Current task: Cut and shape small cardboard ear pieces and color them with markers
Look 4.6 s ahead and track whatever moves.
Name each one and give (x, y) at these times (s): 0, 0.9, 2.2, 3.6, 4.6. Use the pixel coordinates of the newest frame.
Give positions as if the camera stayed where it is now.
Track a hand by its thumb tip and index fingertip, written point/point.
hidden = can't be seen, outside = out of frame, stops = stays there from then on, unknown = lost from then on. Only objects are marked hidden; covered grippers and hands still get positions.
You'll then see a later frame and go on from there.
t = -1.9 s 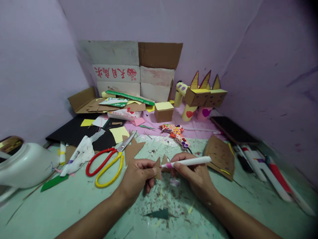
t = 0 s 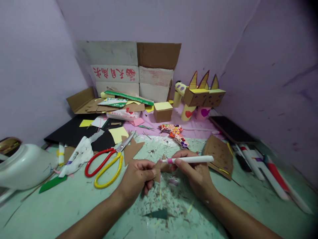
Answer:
white marker with pink tip: (188, 160) (185, 161) (183, 166) (188, 184) (184, 185)
small triangular cardboard ear: (157, 171) (155, 163) (155, 167) (156, 172) (155, 172)
left hand: (159, 172)/(159, 179) (158, 171)/(161, 164) (162, 169)/(157, 172) (155, 169)/(154, 169) (154, 169)/(154, 169)
right hand: (174, 159)/(173, 161) (169, 161)/(168, 150) (170, 165)/(164, 160) (168, 178)/(169, 183) (165, 182)/(167, 189)

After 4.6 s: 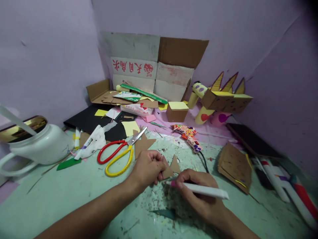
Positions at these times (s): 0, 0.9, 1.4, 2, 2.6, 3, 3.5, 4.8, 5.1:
white marker with pink tip: (198, 189) (201, 171) (198, 170) (218, 177) (209, 175) (206, 177) (204, 180) (205, 177) (223, 164)
small triangular cardboard ear: (166, 170) (169, 169) (173, 165) (173, 165) (174, 166) (174, 166) (173, 170) (173, 168) (172, 165)
left hand: (164, 167)/(165, 167) (170, 167)/(166, 166) (176, 173)/(172, 172) (175, 172)/(171, 172) (178, 172)/(177, 173) (178, 173)/(177, 175) (178, 172)/(176, 174) (177, 172)/(175, 173) (174, 170)/(172, 171)
right hand: (177, 182)/(178, 189) (180, 172)/(178, 158) (177, 172)/(177, 159) (198, 164)/(189, 164) (190, 164)/(183, 162) (187, 168)/(181, 166) (183, 170)/(177, 171) (187, 167)/(181, 167) (206, 152)/(197, 155)

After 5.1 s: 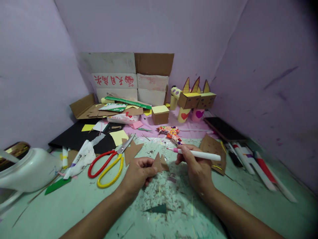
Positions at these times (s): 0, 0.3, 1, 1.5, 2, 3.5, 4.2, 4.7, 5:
white marker with pink tip: (196, 154) (190, 161) (187, 163) (186, 166) (197, 155) (187, 149) (179, 159) (190, 159) (190, 161)
left hand: (159, 169)/(159, 170) (159, 170)/(160, 172) (160, 171)/(160, 171) (160, 170)/(160, 171) (153, 164)/(150, 149) (168, 168)/(163, 162) (164, 165)/(163, 164) (167, 161)/(166, 165) (169, 171)/(164, 168)
right hand: (183, 147)/(177, 151) (174, 156)/(169, 160) (172, 159)/(170, 167) (171, 165)/(170, 175) (183, 146)/(178, 150) (179, 149)/(176, 142) (174, 160)/(170, 152) (173, 160)/(175, 149) (171, 159)/(175, 149)

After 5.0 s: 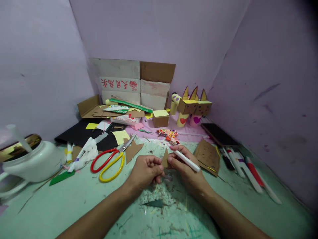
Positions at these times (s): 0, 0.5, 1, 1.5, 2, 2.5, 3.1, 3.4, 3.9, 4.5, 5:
white marker with pink tip: (186, 160) (197, 152) (187, 169) (190, 165) (187, 167) (186, 168) (187, 166) (193, 160) (193, 160) (197, 159) (199, 160)
left hand: (167, 167)/(162, 165) (160, 164)/(157, 161) (164, 167)/(164, 161) (162, 167)/(163, 163) (161, 167)/(161, 161) stops
right hand: (169, 157)/(172, 149) (182, 149)/(178, 145) (170, 166)/(167, 167) (173, 161)/(170, 162) (171, 164)/(168, 165) (170, 165)/(166, 166) (171, 164)/(168, 164) (176, 155)/(174, 155) (176, 156)/(173, 154) (180, 154)/(177, 152) (181, 154)/(177, 153)

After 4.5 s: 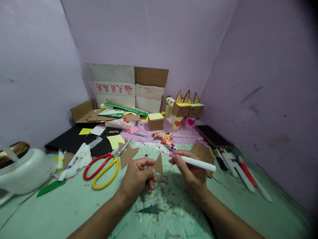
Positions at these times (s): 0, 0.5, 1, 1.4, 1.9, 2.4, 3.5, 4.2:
white marker with pink tip: (191, 161) (192, 162) (193, 162) (194, 158) (178, 164) (186, 156) (185, 163) (184, 162)
small triangular cardboard ear: (158, 165) (158, 165) (158, 165) (159, 166) (158, 169) (156, 174) stops
left hand: (156, 170)/(155, 165) (156, 170)/(156, 165) (156, 170)/(157, 166) (157, 170)/(157, 166) (160, 171)/(156, 171) (157, 172)/(155, 171) (158, 171)/(159, 170) (158, 173)/(159, 169)
right hand: (175, 157)/(171, 156) (176, 157)/(172, 157) (176, 157)/(172, 157) (178, 152)/(175, 148) (161, 169)/(166, 159) (176, 152)/(170, 156) (172, 161)/(168, 162) (171, 161)/(168, 165)

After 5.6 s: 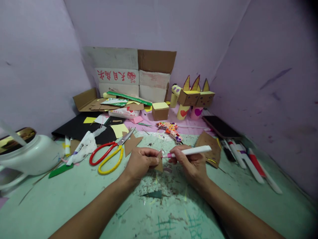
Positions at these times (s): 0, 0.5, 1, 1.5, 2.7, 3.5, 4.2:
right hand: (176, 151)/(172, 156) (175, 153)/(172, 160) (177, 152)/(173, 159) (173, 154)/(170, 157) (176, 154)/(172, 159) (172, 156)/(169, 164) (173, 156)/(170, 164)

